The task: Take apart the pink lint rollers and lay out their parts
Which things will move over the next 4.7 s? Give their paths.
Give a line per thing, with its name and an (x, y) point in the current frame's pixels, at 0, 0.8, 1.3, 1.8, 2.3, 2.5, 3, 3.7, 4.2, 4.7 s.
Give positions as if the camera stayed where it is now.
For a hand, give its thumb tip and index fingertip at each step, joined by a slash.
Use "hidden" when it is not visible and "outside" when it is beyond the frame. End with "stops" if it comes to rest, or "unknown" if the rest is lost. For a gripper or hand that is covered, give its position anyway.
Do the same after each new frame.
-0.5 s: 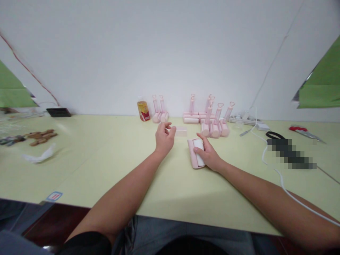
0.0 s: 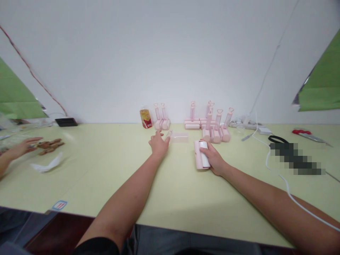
pink lint roller: (201, 155) (210, 148) (210, 151) (210, 151) (210, 151) (210, 151) (208, 153) (206, 152) (199, 162) (225, 158)
clear pink handle tube: (158, 130) (193, 148) (194, 151) (195, 150) (196, 149) (197, 149) (197, 154) (205, 150) (197, 163) (198, 162)
pink handle cap with loop: (161, 142) (161, 142) (161, 142) (161, 142) (161, 142) (161, 142) (161, 142) (161, 142) (174, 148) (185, 153)
left hand: (169, 137)/(162, 131) (188, 151)/(189, 150) (194, 153)/(194, 151) (193, 154)/(194, 149) (189, 151)/(195, 147) (191, 152)/(196, 148) (197, 158)/(198, 151) (195, 156)/(195, 150) (176, 137)/(174, 137) (184, 150)/(184, 148)
right hand: (201, 148)/(201, 141) (209, 142)/(208, 140) (208, 144)/(207, 142) (208, 144)/(207, 141) (208, 144)/(207, 141) (208, 144)/(207, 142) (204, 147)/(205, 143) (201, 154)/(202, 139) (202, 163)/(203, 163) (199, 163)/(202, 163)

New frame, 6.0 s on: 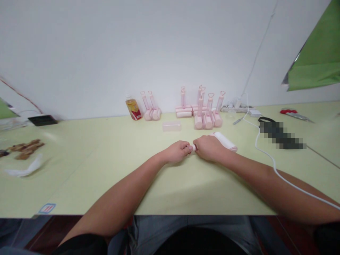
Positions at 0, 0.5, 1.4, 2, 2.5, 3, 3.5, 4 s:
pink lint roller: (224, 142) (225, 142) (193, 137) (196, 131) (193, 130) (186, 136) (186, 125) (190, 117)
pink handle cap with loop: (192, 148) (194, 147) (190, 136) (225, 111) (224, 114) (211, 124) hidden hidden
clear roller cover: (172, 126) (172, 126) (175, 125) (183, 136) (181, 134) (181, 133) hidden hidden
left hand: (195, 148)/(189, 155) (194, 149)/(191, 154) (176, 130)/(175, 120) (184, 131)/(187, 130) (182, 130)/(183, 128) (191, 138)/(179, 124) (188, 131)/(182, 128) (194, 120)/(185, 119)
right hand: (197, 147)/(199, 148) (196, 147)/(199, 148) (191, 139)/(193, 140) (208, 112)/(207, 121) (208, 113)/(206, 120) (196, 124)/(196, 128) (214, 112)/(220, 106) (212, 115)/(214, 112)

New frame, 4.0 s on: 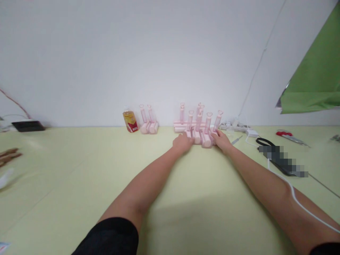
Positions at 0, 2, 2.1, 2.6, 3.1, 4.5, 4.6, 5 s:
pink lint roller: (190, 133) (133, 136) stops
pink lint roller: (198, 135) (140, 136) (140, 135) (141, 136) stops
pink lint roller: (206, 137) (148, 136) (148, 136) (150, 137) (152, 138) (154, 140) (152, 139) (151, 137)
pink lint roller: (215, 133) (159, 134) (161, 131) (160, 127) (159, 126) stops
left hand: (193, 137)/(185, 135) (141, 145)/(130, 131) (142, 145)/(131, 131) (141, 144)/(129, 130) (133, 137)/(132, 135) unknown
right hand: (212, 133)/(214, 129) (157, 141)/(158, 133) (161, 139)/(160, 134) (160, 133)/(163, 130) (160, 134)/(160, 126) (157, 122)/(155, 124) (157, 122)/(155, 124) (177, 124)/(177, 120)

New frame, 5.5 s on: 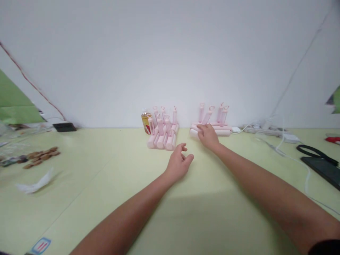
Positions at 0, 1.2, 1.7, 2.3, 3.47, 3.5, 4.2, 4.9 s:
pink lint roller: (201, 131) (225, 157) (217, 160) (204, 194) (211, 190) (211, 190) (212, 190) (213, 198)
white adhesive roll: hidden (218, 160) (209, 162) (206, 179) (210, 171) (210, 171) (204, 165) (203, 160)
left hand: (191, 155)/(186, 146) (190, 162)/(190, 151) (203, 160)/(196, 148) (210, 189)/(209, 183) (216, 181)/(216, 171) (216, 180)/(216, 169) (203, 176)/(204, 153) (202, 162)/(191, 153)
right hand: (200, 132)/(198, 127) (229, 159)/(227, 149) (221, 172)/(223, 152) (216, 184)/(214, 175) (220, 175)/(222, 172) (220, 174)/(222, 171) (218, 167)/(215, 156) (219, 165)/(214, 160)

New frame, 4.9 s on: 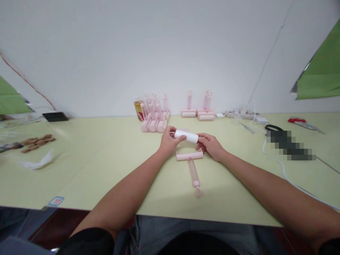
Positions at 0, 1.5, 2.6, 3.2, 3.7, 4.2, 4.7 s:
white adhesive roll: (186, 136) (186, 139) (193, 137) (186, 132) (163, 128) (168, 129) (167, 128)
round pink end cap: (173, 134) (174, 136) (179, 139) (176, 148) (176, 148) (176, 148) (177, 145)
round pink end cap: hidden (197, 139) (204, 134) (198, 138) (196, 142) stops
left hand: (185, 137)/(176, 131) (182, 133)/(174, 136) (178, 140)/(182, 139) (182, 133)/(179, 134) (163, 126)/(159, 123) (170, 129)/(168, 122) (178, 141)/(174, 143)
right hand: (198, 139)/(195, 137) (197, 143)/(196, 141) (202, 135)/(202, 136) (198, 139)/(197, 140) (193, 145)/(192, 141) (193, 146)/(192, 141) (193, 148)/(190, 138)

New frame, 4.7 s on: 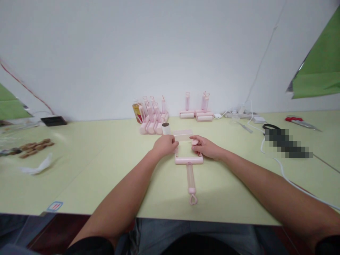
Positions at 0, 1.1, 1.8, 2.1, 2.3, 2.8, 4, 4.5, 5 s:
pink lint roller: (190, 162) (190, 162) (189, 151) (185, 143) (184, 145) (183, 149) stops
left hand: (177, 142)/(173, 145) (182, 144)/(181, 145) (190, 148)/(184, 153) (185, 139)/(181, 146) (185, 138)/(181, 144) (186, 145)/(192, 146) (185, 151)/(188, 149) (190, 147)/(191, 150) (189, 148)/(188, 152)
right hand: (192, 149)/(189, 139) (196, 145)/(193, 145) (199, 138)/(198, 136) (192, 147)/(189, 147) (192, 154)/(188, 150) (194, 157)/(191, 155) (195, 157)/(198, 158) (198, 153)/(197, 153) (196, 152)/(193, 153)

